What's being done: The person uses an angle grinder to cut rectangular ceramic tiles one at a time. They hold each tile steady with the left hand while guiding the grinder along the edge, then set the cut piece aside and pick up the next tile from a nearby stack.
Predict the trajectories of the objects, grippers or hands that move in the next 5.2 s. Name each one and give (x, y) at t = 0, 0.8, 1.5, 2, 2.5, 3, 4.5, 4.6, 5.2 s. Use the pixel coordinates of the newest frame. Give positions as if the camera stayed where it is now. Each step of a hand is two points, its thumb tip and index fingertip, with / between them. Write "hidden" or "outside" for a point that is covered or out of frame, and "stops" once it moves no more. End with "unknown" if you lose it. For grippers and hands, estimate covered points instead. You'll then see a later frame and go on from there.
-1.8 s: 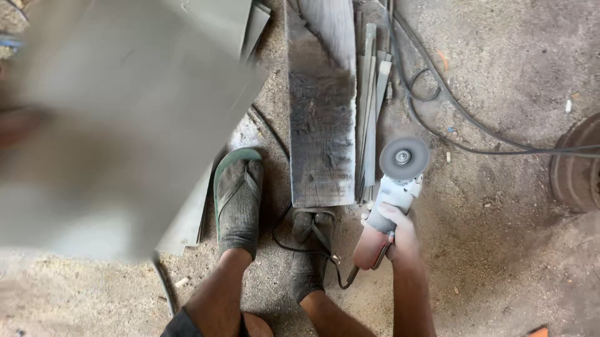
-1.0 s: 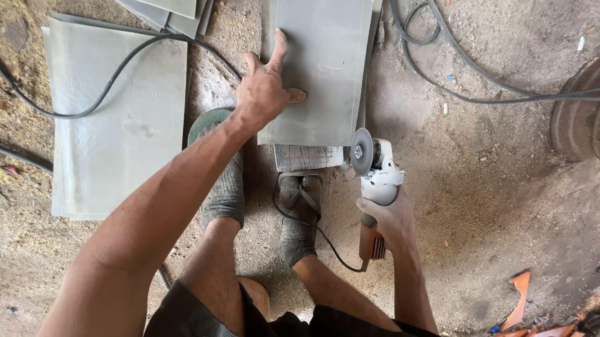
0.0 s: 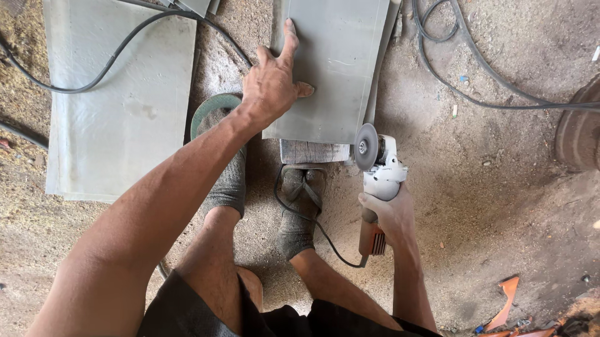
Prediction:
angle grinder: (380, 185) (382, 172) (384, 158) (386, 147) (387, 135) (390, 120) (399, 77) (400, 74) (405, 53)
grey rectangular tile: (325, 56) (325, 56) (325, 56) (325, 56) (328, 55) (328, 53) (326, 49) stops
right hand: (363, 197)/(377, 179) (365, 184)/(374, 170) (367, 171)/(372, 160) (367, 159)/(374, 146) (370, 147)/(377, 134) (373, 134)/(378, 121) (382, 93)/(387, 80) (383, 89)/(387, 77) (386, 70)/(390, 59)

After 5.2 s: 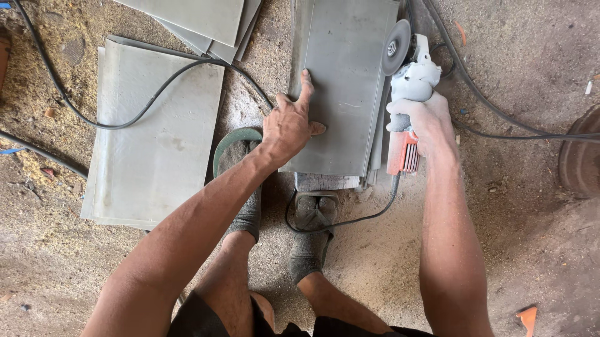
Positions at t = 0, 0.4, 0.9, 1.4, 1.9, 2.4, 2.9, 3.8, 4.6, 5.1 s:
angle grinder: (410, 92) (412, 77) (415, 60) (419, 41) (417, 64) (402, 126) (399, 152) (389, 192) (385, 225) (396, 161)
grey rectangular tile: (339, 84) (338, 84) (337, 84) (336, 84) (335, 85) (336, 91) stops
left hand: (323, 129)/(306, 69) (322, 129)/(305, 71) (322, 130)/(304, 71) (322, 130)/(304, 72) (322, 131)/(303, 74) (320, 135)/(302, 77) (320, 136)/(303, 79) stops
right hand: (393, 106)/(397, 97) (396, 92)/(398, 84) (399, 74)/(400, 70) (402, 59)/(404, 53) (398, 82)/(399, 74) (386, 140)/(389, 126) (382, 165)/(387, 154) (375, 204)/(381, 194) (371, 235)/(377, 223) (381, 171)/(384, 157)

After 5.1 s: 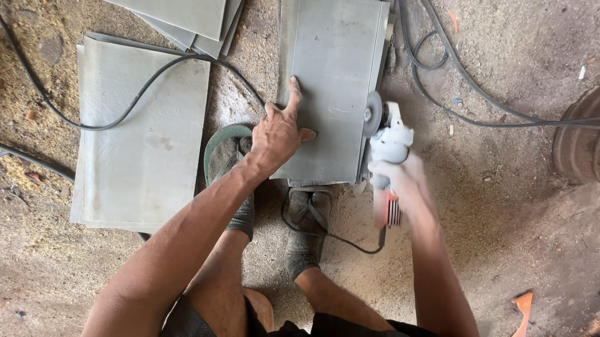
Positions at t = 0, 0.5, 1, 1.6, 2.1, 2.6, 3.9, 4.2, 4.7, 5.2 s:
angle grinder: (388, 154) (406, 77) (403, 88) (402, 74) (426, 85) (436, 164) (388, 206) (385, 206) (385, 204) (385, 200)
grey rectangular tile: (329, 89) (329, 87) (329, 90) (326, 89) (314, 81) (292, 76) (333, 81) stops
left hand: (314, 136)/(293, 77) (314, 135)/(295, 77) (315, 137)/(295, 78) (313, 136)/(294, 79) (266, 95)/(268, 84) outside (318, 137)/(324, 67) stops
right hand: (373, 165)/(376, 151) (390, 93)/(392, 82) (387, 101)/(389, 90) (386, 87)/(388, 80) (412, 96)/(411, 88) (427, 167)/(425, 160) (374, 218)/(382, 204) (371, 217)/(382, 200) (370, 214)/(380, 198) (370, 210)/(378, 197)

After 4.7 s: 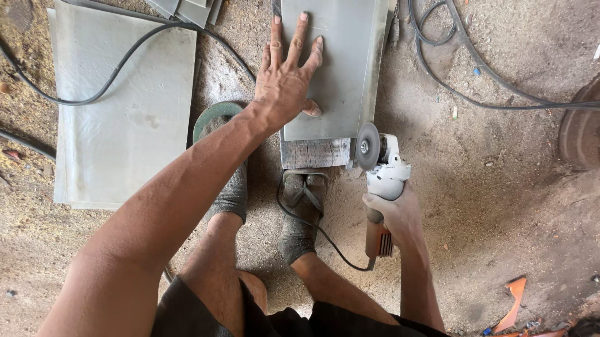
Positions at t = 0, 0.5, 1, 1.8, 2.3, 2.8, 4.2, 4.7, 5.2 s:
angle grinder: (383, 187) (384, 183) (384, 173) (388, 155) (390, 144) (391, 128) (401, 78) (405, 54) (410, 27)
grey rectangular tile: (331, 56) (332, 58) (332, 57) (333, 53) (334, 51) (334, 50) (334, 41) (334, 37) (333, 36)
right hand: (368, 198)/(379, 182) (368, 193)/(377, 181) (370, 183)/(378, 168) (372, 166)/(377, 154) (374, 156)/(377, 143) (375, 140)/(379, 127) (384, 91)/(388, 79) (386, 71)/(389, 58) (389, 47)/(392, 39)

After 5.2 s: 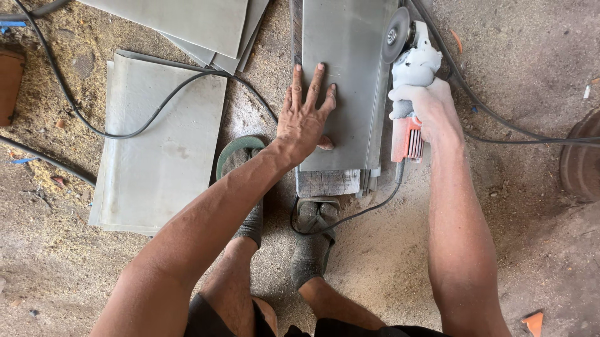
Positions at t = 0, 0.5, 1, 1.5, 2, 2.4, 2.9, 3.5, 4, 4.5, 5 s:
angle grinder: (412, 77) (415, 61) (418, 41) (416, 40) (410, 93) (401, 147) (394, 203) (389, 209) (395, 193) (392, 185) (394, 171)
left hand: (328, 151)/(334, 87) (327, 151)/(334, 89) (326, 153)/(332, 91) (304, 127)/(344, 95) (314, 135)/(345, 96) (318, 138)/(344, 95) (328, 151)/(344, 96) (328, 151)/(345, 97) (324, 146)/(345, 95) stops
right hand: (394, 92)/(397, 85) (399, 75)/(399, 71) (401, 54)/(402, 52) (399, 57)/(399, 56) (393, 106)/(395, 95) (386, 160)/(389, 145) (381, 214)/(386, 204) (377, 219)/(382, 207) (380, 202)/(386, 189) (378, 196)/(381, 186) (380, 180)/(384, 169)

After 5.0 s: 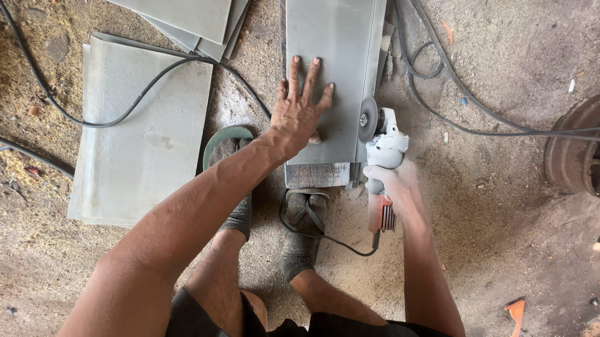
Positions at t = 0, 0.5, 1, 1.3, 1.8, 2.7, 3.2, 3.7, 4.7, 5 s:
angle grinder: (382, 161) (384, 145) (387, 124) (390, 107) (393, 87) (393, 71) (395, 52) (392, 47) (375, 153) (371, 153)
grey rectangular tile: (332, 76) (332, 76) (332, 74) (332, 73) (332, 72) (329, 70) (327, 72) (324, 72) (307, 72) (313, 80)
left hand: (309, 133)/(333, 84) (306, 129)/(333, 83) (307, 132)/(333, 84) (313, 140)/(332, 86) (306, 131)/(333, 84) (303, 129)/(332, 86) (313, 140)/(332, 88) (311, 138)/(332, 88) (295, 104)/(279, 81) (291, 94)/(280, 79)
right hand: (368, 170)/(372, 159) (369, 157)/(376, 143) (372, 134)/(377, 122) (374, 118)/(380, 106) (377, 99)/(381, 88) (378, 82)/(380, 74) (380, 66)/(380, 63) (378, 59)/(379, 58) (369, 156)/(366, 145) (360, 155)/(357, 139)

